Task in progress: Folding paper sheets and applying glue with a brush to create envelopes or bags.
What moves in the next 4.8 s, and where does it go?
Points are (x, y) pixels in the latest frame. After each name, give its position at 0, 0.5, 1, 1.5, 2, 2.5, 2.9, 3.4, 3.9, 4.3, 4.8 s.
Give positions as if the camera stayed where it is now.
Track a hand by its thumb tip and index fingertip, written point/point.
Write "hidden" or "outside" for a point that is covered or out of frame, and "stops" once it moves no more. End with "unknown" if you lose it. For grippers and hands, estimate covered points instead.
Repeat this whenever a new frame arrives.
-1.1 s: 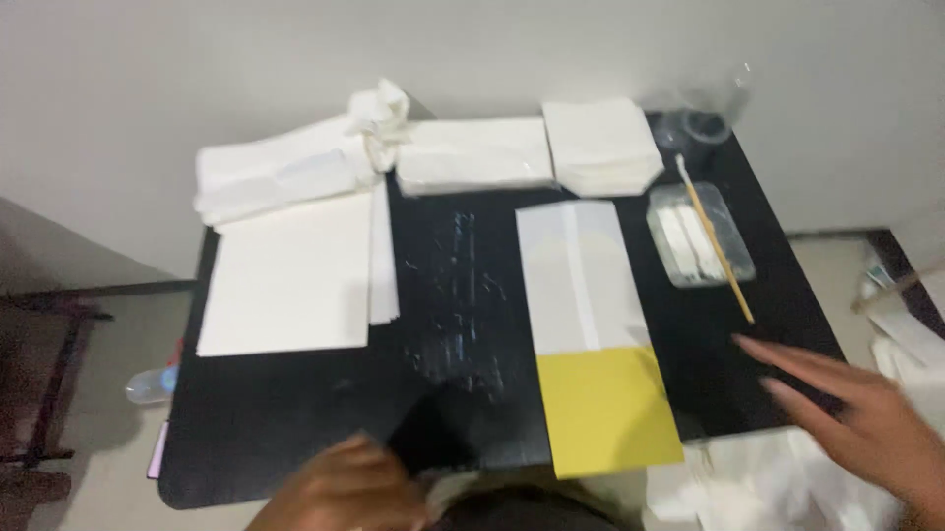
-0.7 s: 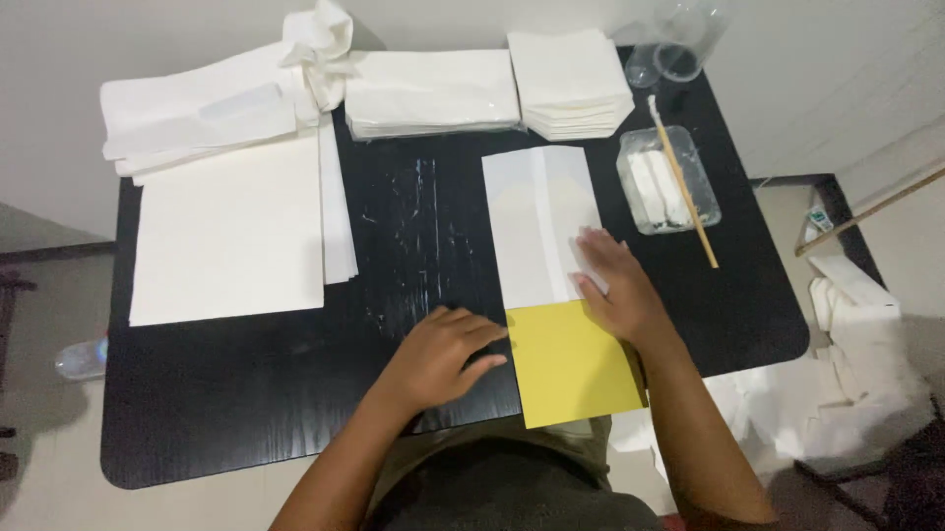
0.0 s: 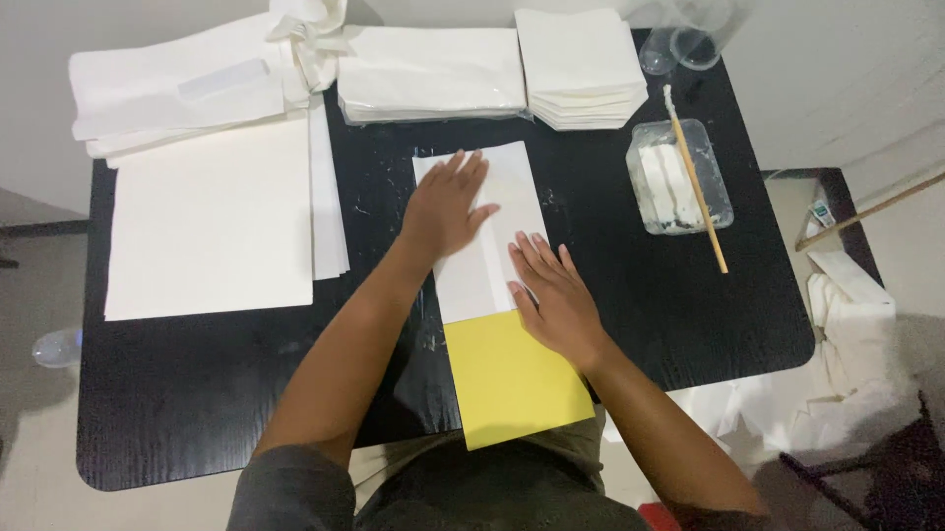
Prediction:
left hand: (497, 209)/(485, 166) (479, 380)/(492, 331) outside outside (518, 493)/(499, 473) (496, 229)/(483, 182) (488, 267)/(486, 217) (453, 220)/(452, 196) (450, 191)/(440, 174) (452, 190)/(433, 171) (451, 190)/(427, 174)
right hand: (512, 290)/(509, 250) (523, 281)/(515, 242) (572, 335)/(554, 307) (585, 320)/(561, 304) (612, 300)/(594, 287) (531, 247)/(519, 212) (507, 228)/(502, 192) (481, 212)/(488, 175) (483, 189)/(480, 161) (490, 183)/(493, 171) (491, 180)/(496, 160)

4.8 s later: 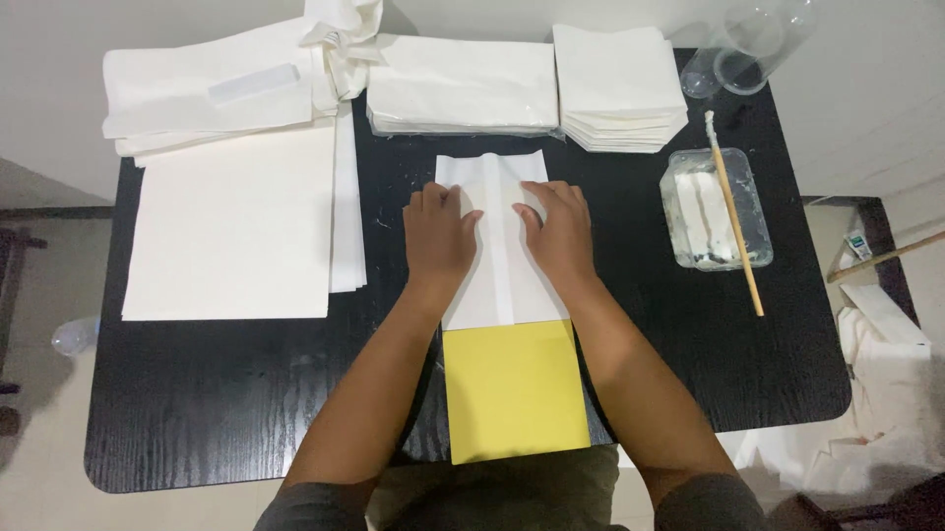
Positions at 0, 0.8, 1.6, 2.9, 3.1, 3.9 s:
left hand: (477, 210)/(453, 192) (475, 210)/(468, 185) (497, 242)/(502, 195) (546, 229)/(508, 225) (545, 216)/(513, 214) (473, 240)/(482, 203)
right hand: (519, 203)/(525, 183) (520, 207)/(529, 180) (535, 236)/(524, 191) (542, 227)/(553, 175) (544, 228)/(556, 175) (532, 217)/(530, 182)

